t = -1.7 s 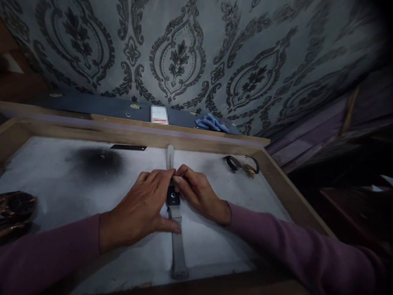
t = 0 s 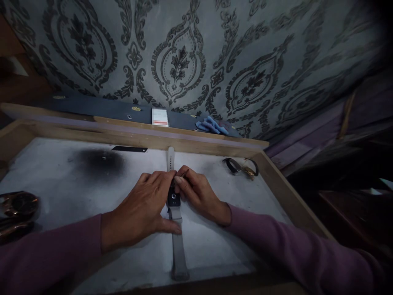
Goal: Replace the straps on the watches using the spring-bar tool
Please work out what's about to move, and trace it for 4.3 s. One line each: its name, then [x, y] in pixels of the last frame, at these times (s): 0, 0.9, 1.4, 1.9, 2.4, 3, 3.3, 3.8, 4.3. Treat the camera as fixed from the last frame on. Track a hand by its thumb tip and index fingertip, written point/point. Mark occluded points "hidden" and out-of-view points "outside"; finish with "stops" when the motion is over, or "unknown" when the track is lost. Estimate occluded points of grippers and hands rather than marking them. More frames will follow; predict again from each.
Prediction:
left hand: [181, 229]/[184, 177] [182, 228]/[185, 177] [181, 230]/[183, 179] [183, 227]/[183, 177] [181, 228]/[183, 177] [182, 231]/[177, 184] [181, 232]/[177, 186] [184, 232]/[178, 189] [183, 233]/[177, 190]

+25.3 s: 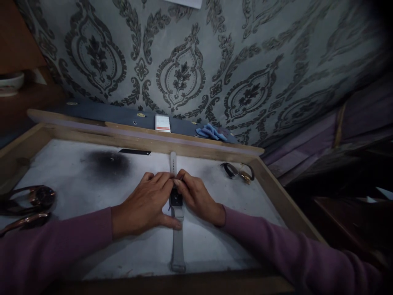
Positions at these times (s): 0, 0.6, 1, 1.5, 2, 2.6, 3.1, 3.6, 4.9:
smartwatch with grey strap: [176, 198] [176, 198] [176, 198] [179, 196] [181, 200] [187, 194] [183, 194] [185, 195] [187, 224]
thin metal spring-bar tool: [182, 178] [183, 177] [182, 177] [194, 184] hidden hidden hidden hidden hidden
left hand: [181, 228]/[175, 195] [181, 228]/[175, 194] [185, 225]/[177, 192] [181, 203]/[179, 173] [183, 186]/[181, 189] [201, 183]/[181, 191] [199, 186]/[179, 190] [192, 174]/[170, 189] [188, 291]/[179, 243]
right hand: [175, 180]/[178, 187] [176, 179]/[177, 186] [176, 180]/[179, 187] [190, 174]/[190, 185] [186, 181]/[191, 188] [175, 206]/[185, 209] [175, 202]/[179, 206] [177, 214]/[181, 203] [189, 197]/[197, 197]

